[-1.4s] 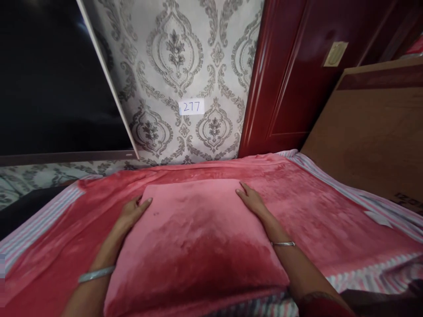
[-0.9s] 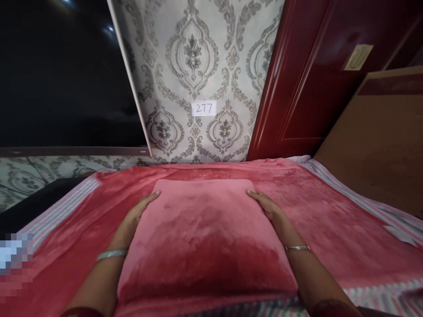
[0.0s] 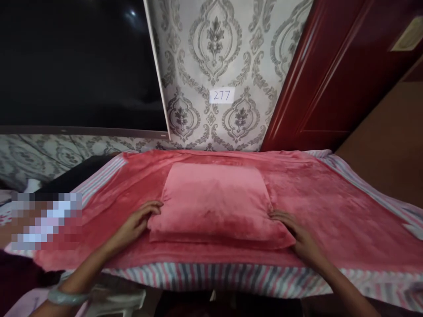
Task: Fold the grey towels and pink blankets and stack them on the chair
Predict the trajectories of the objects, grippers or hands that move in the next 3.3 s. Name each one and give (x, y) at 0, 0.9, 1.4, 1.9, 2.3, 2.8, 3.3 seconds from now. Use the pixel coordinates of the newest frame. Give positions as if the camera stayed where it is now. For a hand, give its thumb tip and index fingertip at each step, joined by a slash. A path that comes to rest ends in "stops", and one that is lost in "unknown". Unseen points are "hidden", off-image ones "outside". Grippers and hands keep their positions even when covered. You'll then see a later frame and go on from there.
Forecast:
left hand: (154, 216)/(157, 216) (153, 223)/(153, 221) (158, 222)/(154, 219) (154, 213)/(151, 220) (153, 215)/(152, 217) (154, 218)/(150, 216) (161, 224)/(155, 223)
right hand: (281, 225)/(272, 220) (278, 238)/(278, 222) (276, 227)/(276, 226) (276, 220)/(276, 227) (281, 224)/(275, 225) (289, 219)/(286, 221) (287, 228)/(283, 227)

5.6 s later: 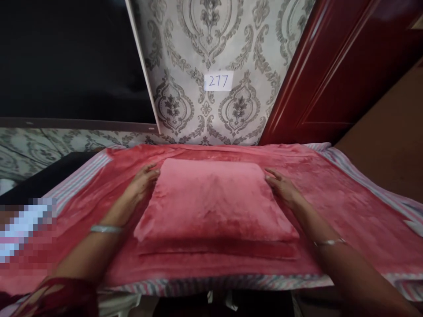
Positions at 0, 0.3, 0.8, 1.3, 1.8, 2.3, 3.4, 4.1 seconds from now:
left hand: (160, 175)/(158, 165) (149, 211)/(147, 196) (147, 232)/(146, 210) (146, 225)/(146, 208) (198, 225)/(198, 198) (192, 222)/(189, 198) (216, 191)/(221, 178) (208, 172)/(209, 164)
right hand: (262, 176)/(262, 168) (287, 221)/(282, 198) (294, 233)/(290, 208) (300, 227)/(294, 204) (226, 217)/(224, 195) (237, 215)/(235, 196) (209, 226)/(198, 211) (209, 225)/(198, 210)

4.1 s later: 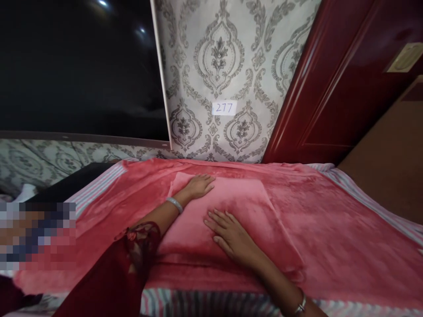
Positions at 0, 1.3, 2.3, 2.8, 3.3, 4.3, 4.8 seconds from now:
left hand: (213, 186)/(214, 179) (195, 180)/(193, 173) (263, 267)/(281, 257) (263, 268)/(280, 256) (256, 229)/(268, 215) (226, 187)/(228, 181) (217, 217)/(224, 205)
right hand: (214, 237)/(203, 222) (175, 248)/(166, 231) (234, 195)/(228, 184) (238, 183)/(235, 178) unknown

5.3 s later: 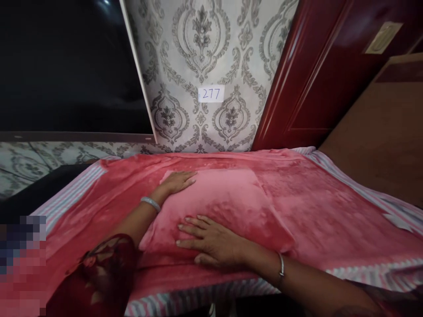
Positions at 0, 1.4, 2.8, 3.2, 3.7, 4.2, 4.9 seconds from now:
left hand: (195, 181)/(197, 173) (254, 183)/(253, 175) (224, 178)/(224, 173) (220, 182)/(222, 172) (206, 206)/(213, 191) (196, 179)/(197, 173) (187, 215)/(195, 198)
right hand: (194, 266)/(177, 246) (243, 242)/(232, 220) (218, 267)/(205, 237) (215, 264)/(205, 235) (184, 284)/(171, 250) (185, 282)/(172, 247) (160, 293)/(144, 263)

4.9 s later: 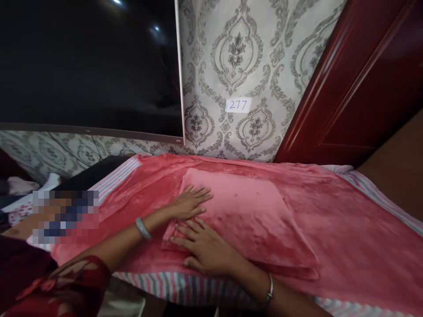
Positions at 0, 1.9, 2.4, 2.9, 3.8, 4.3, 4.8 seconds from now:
folded pink blanket: (237, 217) (227, 211) (225, 209) (225, 211) (230, 209) (225, 212) (240, 233)
right hand: (180, 268)/(169, 241) (294, 232)/(289, 213) (298, 231)/(290, 217) (297, 230)/(288, 218) (294, 234)/(290, 221) (289, 228)/(286, 209) (328, 257)/(319, 236)

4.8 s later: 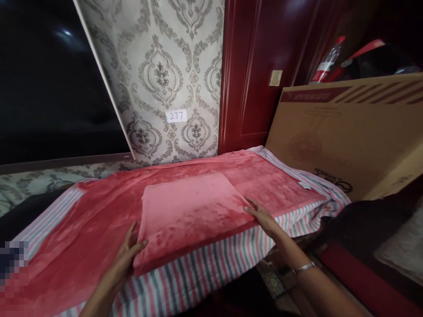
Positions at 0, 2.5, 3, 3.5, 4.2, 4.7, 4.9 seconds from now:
folded pink blanket: (192, 214) (306, 198) outside outside outside outside outside
right hand: (244, 206)/(242, 197) outside unknown

